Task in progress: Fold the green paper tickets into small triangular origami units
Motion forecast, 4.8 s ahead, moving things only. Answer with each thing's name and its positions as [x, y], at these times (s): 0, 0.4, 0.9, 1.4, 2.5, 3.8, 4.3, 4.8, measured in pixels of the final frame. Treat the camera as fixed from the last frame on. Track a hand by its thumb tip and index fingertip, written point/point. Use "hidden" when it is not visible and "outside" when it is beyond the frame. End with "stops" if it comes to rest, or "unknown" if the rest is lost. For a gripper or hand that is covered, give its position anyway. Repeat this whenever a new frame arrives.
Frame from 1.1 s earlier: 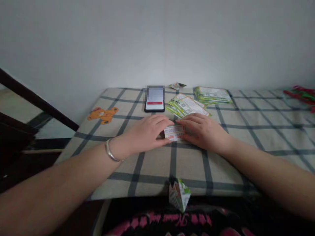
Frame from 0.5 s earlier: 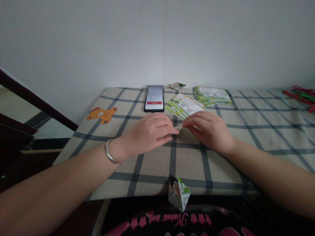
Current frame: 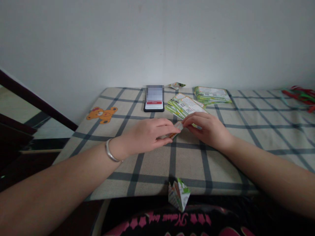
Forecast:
left hand: [170, 140]/[179, 132] [172, 140]/[179, 131] [169, 136]/[177, 130] [167, 129]/[171, 123] [167, 140]/[177, 143] [170, 142]/[176, 144] [170, 142]/[179, 141] [170, 144]/[180, 142]
right hand: [188, 127]/[184, 128] [185, 131]/[185, 131] [184, 135]/[180, 131] [181, 141]/[175, 139] [189, 139]/[182, 140] [183, 131]/[182, 133] stops

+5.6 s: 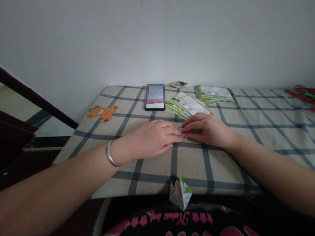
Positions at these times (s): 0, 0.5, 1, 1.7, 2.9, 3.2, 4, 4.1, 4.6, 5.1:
left hand: [173, 145]/[183, 141] [170, 142]/[181, 138] [169, 142]/[178, 138] [171, 144]/[177, 139] [170, 144]/[177, 140] [170, 144]/[178, 140] [168, 143]/[178, 140] [168, 142]/[178, 140] [169, 141]/[177, 136] [173, 139]/[175, 135]
right hand: [186, 136]/[182, 134] [185, 133]/[180, 132] [184, 132]/[180, 132] [185, 137]/[181, 138] [189, 134]/[187, 136] [191, 132]/[189, 134] [195, 128]/[197, 132] [194, 129]/[196, 131] [191, 130]/[186, 129] [189, 129]/[192, 131]

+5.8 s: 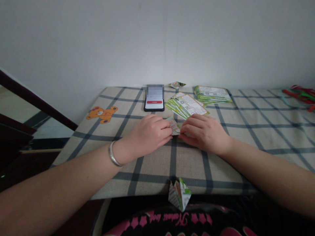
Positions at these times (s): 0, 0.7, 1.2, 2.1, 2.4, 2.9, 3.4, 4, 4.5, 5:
left hand: [170, 137]/[166, 135] [165, 132]/[167, 132] [164, 133]/[168, 132] [166, 125]/[169, 122] [165, 125]/[169, 119] [164, 126]/[169, 117] [170, 138]/[176, 136] [169, 137]/[174, 134] stops
right hand: [181, 136]/[183, 134] [185, 131]/[179, 122] [186, 129]/[183, 129] [190, 123]/[190, 119] [189, 122]/[190, 121] [186, 127]/[185, 123] [187, 127]/[185, 123] [191, 134]/[185, 128] [192, 136]/[185, 132] [187, 139]/[183, 137]

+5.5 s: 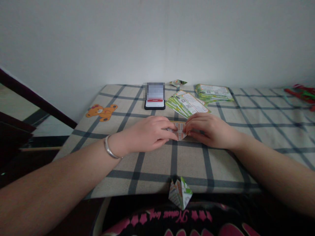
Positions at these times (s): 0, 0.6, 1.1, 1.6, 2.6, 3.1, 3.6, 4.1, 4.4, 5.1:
right hand: [190, 134]/[185, 135] [181, 129]/[182, 130] [180, 130]/[180, 129] [185, 132]/[186, 128] [187, 131]/[180, 131] [186, 132]/[180, 131] [185, 130]/[179, 129] [184, 137]/[180, 138] stops

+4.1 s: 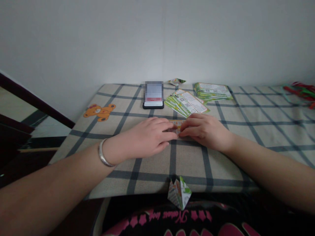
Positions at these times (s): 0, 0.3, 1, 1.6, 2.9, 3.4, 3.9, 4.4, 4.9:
left hand: [169, 142]/[176, 139] [168, 144]/[176, 140] [169, 144]/[176, 139] [169, 143]/[177, 139] [165, 141]/[175, 139] [168, 139]/[174, 137] [169, 142]/[178, 139] [166, 132]/[168, 128] [165, 131]/[170, 127]
right hand: [183, 136]/[179, 137] [183, 136]/[179, 138] [185, 135]/[178, 138] [189, 130]/[183, 133] [196, 126]/[196, 130] [185, 128]/[186, 123] [183, 128]/[178, 120] [186, 132]/[181, 131] [187, 129]/[178, 123]

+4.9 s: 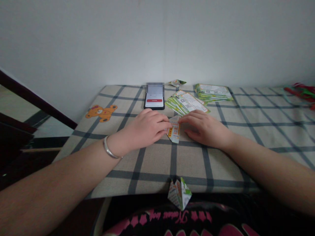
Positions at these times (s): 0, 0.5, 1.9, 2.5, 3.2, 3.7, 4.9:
left hand: [166, 132]/[170, 128] [168, 140]/[175, 134] [165, 137]/[175, 128] [168, 135]/[172, 130] [170, 141]/[167, 131] [170, 138]/[163, 136] [170, 131]/[165, 133]
right hand: [187, 130]/[179, 124] [186, 131]/[176, 117] [184, 133]/[178, 127] [185, 137]/[180, 136] [184, 139]/[177, 133] [181, 140]/[180, 137] [179, 131]/[177, 130]

